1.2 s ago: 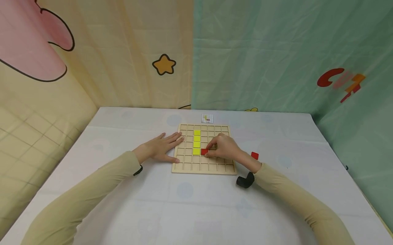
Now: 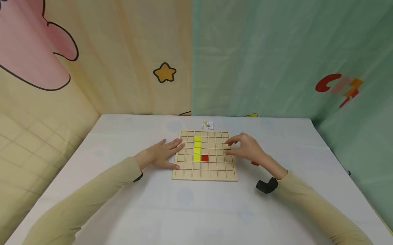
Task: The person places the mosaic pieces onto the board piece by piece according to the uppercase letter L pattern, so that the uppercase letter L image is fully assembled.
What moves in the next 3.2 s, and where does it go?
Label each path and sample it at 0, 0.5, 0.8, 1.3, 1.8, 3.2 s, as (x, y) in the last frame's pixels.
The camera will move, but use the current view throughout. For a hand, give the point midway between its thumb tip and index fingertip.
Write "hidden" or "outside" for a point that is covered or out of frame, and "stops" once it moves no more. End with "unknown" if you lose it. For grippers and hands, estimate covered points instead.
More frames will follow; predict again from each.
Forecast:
red square mosaic tile: (255, 163) (255, 163) (255, 161) (255, 161) (247, 156) (214, 155)
right hand: (224, 149) (251, 158) (255, 163) (257, 163) (248, 158) (213, 157)

